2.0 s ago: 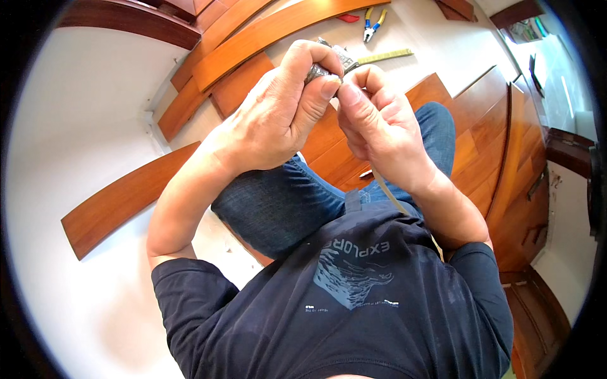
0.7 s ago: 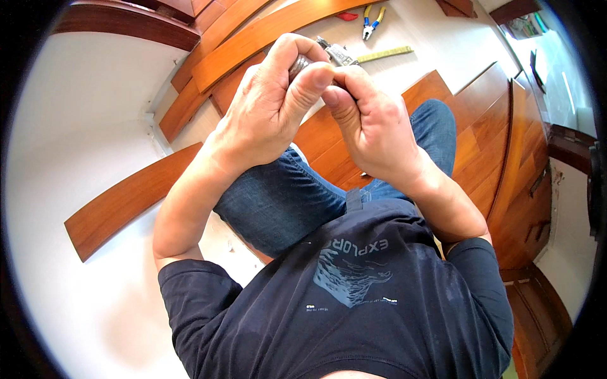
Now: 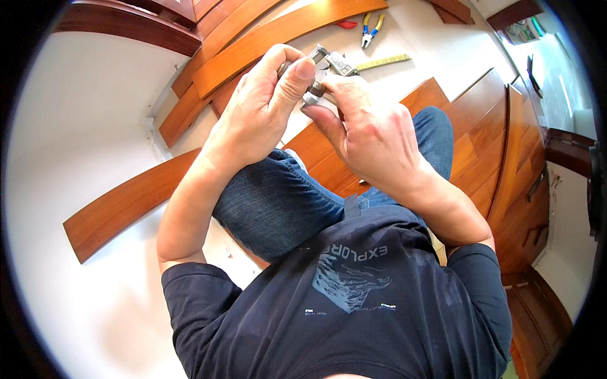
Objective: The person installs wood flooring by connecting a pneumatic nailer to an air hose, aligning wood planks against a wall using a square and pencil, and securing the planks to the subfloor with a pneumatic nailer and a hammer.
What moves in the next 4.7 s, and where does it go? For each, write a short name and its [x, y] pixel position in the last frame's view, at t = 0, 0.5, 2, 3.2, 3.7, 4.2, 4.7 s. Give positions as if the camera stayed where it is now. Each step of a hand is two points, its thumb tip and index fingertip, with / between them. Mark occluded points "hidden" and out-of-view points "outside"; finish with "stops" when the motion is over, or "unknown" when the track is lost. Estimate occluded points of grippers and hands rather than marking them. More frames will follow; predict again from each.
air hose with metal coupler: [313, 85] [293, 81] [254, 76] [266, 84] [266, 91] [288, 101] [287, 148]
blue and yellow pliers: [370, 32] [370, 32] [412, 30] [346, 119] [341, 128] [338, 121] [331, 173]
left hand: [309, 65]/[305, 72] [319, 90]/[316, 78] [241, 55]/[257, 72] [285, 74]/[279, 81] [290, 85]/[279, 89] [289, 67]/[266, 105] [294, 114]/[271, 139]
right hand: [309, 113]/[328, 88] [332, 89]/[307, 131] [430, 45]/[423, 45] [382, 158]/[355, 120] [368, 166]/[353, 134] [368, 151]/[356, 127] [358, 220]/[347, 188]

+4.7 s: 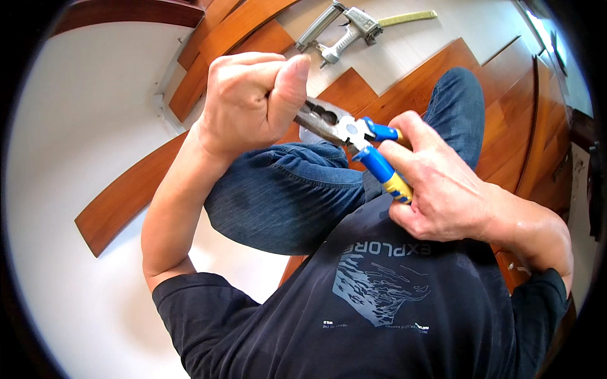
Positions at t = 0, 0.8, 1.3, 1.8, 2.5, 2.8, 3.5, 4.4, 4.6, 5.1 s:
air hose with metal coupler: [305, 108] [303, 76] [305, 64] [418, 27] [329, 58] [314, 74] [322, 101] [307, 125] [321, 137] [384, 120]
blue and yellow pliers: [362, 138] [418, 36] outside stops
silver pneumatic nailer: [341, 33] [341, 33] [341, 33] [346, 33] [250, 20] [237, 46] [260, 63] [231, 82] [242, 82] [320, 78]
long wood plank: [125, 194] [125, 194] [125, 194] [125, 194] [125, 194] [125, 194] [125, 194] [125, 194] [125, 194] [148, 192]
left hand: [311, 63]/[284, 98] [307, 53]/[292, 75] [315, 61]/[306, 57] [357, 60]/[346, 44] [251, 9]/[262, 13] [237, 34]/[249, 37] [260, 47]/[275, 54] [264, 76]/[259, 74] [286, 94]/[277, 78] [181, 170]/[176, 179]
right hand: [396, 197]/[383, 157] [435, 56]/[430, 52] [356, 14]/[353, 12] [421, 17]/[402, 27] [322, 61]/[327, 67] [310, 82]/[320, 90] [308, 85]/[318, 105] [388, 84]/[390, 79] [299, 107]/[277, 77] [335, 85]/[332, 78]

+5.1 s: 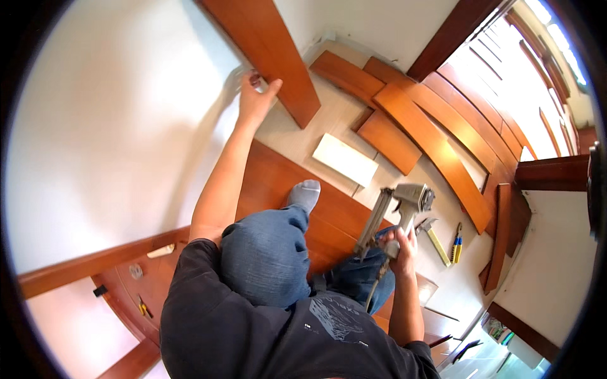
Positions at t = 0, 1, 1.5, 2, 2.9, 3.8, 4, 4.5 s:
air hose with metal coupler: [383, 271] [397, 271] [402, 277] [405, 277] [240, 148] [219, 144] [219, 138] [237, 147]
silver pneumatic nailer: [400, 216] [415, 229] [416, 235] [413, 232] [275, 118] [250, 127] [250, 126] [265, 131]
long wood plank: [266, 49] [329, 13] hidden hidden hidden hidden hidden hidden
left hand: [277, 80]/[261, 71] outside outside [304, 9]/[289, 1] [319, 98]/[306, 95] [274, 113]/[273, 111] [276, 114]/[274, 112] [288, 123]/[290, 118]
right hand: [398, 229]/[398, 222] [419, 244]/[413, 246] [425, 249]/[417, 238] [428, 245]/[416, 233] [272, 109]/[288, 116] [248, 116]/[247, 123] [252, 112]/[247, 118] [266, 119]/[261, 126]

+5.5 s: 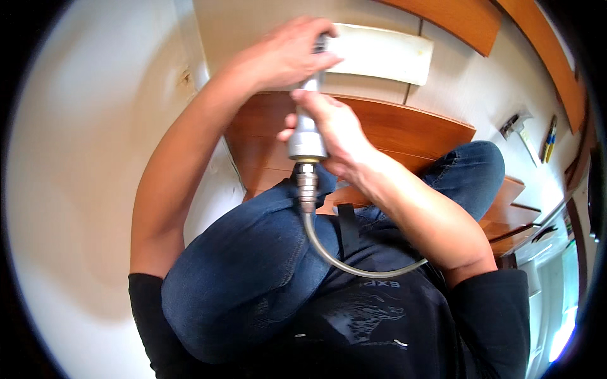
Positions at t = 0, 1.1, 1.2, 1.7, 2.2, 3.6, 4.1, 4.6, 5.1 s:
air hose with metal coupler: [307, 191] [388, 207] [388, 208] [404, 209] [429, 214] [527, 239] [512, 218] [514, 198] [514, 175]
silver pneumatic nailer: [309, 99] [374, 97] [374, 98] [389, 98] [417, 108] [552, 162] [530, 133] [528, 136] [526, 140]
metal try square: hidden hidden hidden hidden hidden [345, 185] [317, 180] [299, 177] [328, 171]
left hand: [335, 55]/[325, 32] [297, 79]/[299, 69] [297, 81]/[300, 69] [293, 81]/[298, 68] [291, 82]/[296, 70] [280, 74]/[283, 67] [290, 180]/[282, 174] [289, 179]/[276, 179] [265, 189]/[254, 186]
right hand: [296, 93]/[295, 100] [371, 121]/[378, 124] [369, 121]/[375, 123] [383, 119]/[386, 125] [414, 128]/[417, 135] [545, 174]/[545, 160] [530, 147]/[545, 136] [525, 133]/[534, 121] [471, 201]/[473, 200]

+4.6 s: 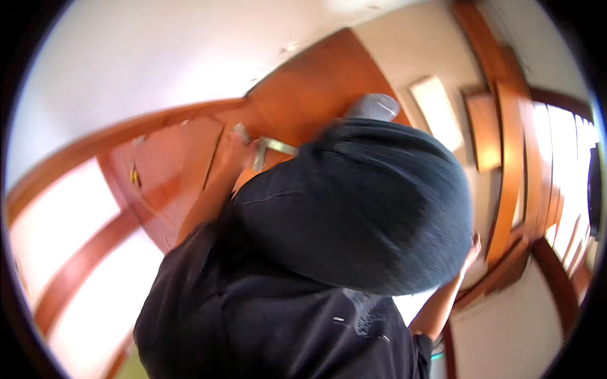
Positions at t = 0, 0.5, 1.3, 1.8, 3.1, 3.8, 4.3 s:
air hose with metal coupler: [428, 286] [438, 267] stops
metal try square: [273, 147] [302, 164] [487, 171] [393, 100] [358, 103] [358, 111] [359, 109]
red pencil: hidden [406, 233] [440, 233] [447, 189] [382, 128] [376, 135] [377, 126]
left hand: [258, 142]/[242, 133] [230, 128]/[220, 118] outside [379, 55]/[390, 45] [370, 73]/[380, 69] [368, 77]/[382, 74] [368, 76]/[382, 74]
right hand: [468, 235]/[476, 232] [388, 274]/[388, 275] [445, 232]/[461, 234] [452, 192]/[460, 189] [369, 132]/[374, 133] [373, 123]/[374, 120] [373, 120]/[379, 115]

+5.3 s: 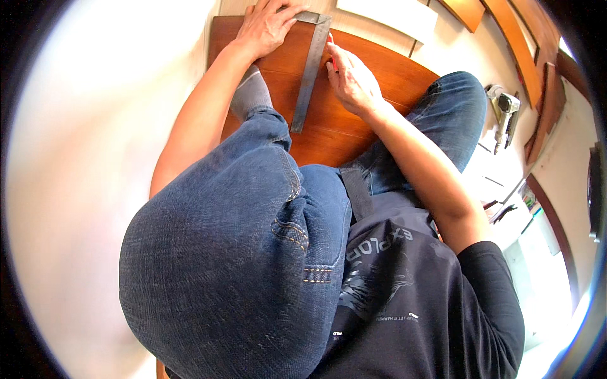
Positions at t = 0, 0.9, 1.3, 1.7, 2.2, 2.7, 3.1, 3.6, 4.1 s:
metal try square: [314, 61] [337, 116] [330, 113] [334, 107] [332, 112] stops
red pencil: [333, 52] [360, 136] stops
short wood plank: [465, 11] outside outside outside outside outside outside outside outside
white rectangular block: [389, 14] [389, 14] [389, 14] [389, 14] [378, 2] [402, 1] [416, 7] stops
left hand: [291, 19]/[303, 7] [309, 92]/[318, 80] [307, 70]/[311, 59] [312, 68]/[317, 60] [307, 69]/[314, 62] stops
right hand: [329, 65]/[329, 46] [448, 9]/[455, 23] [460, 18]/[455, 21] outside/[332, 5] [358, 6]/outside [381, 4]/outside outside outside outside

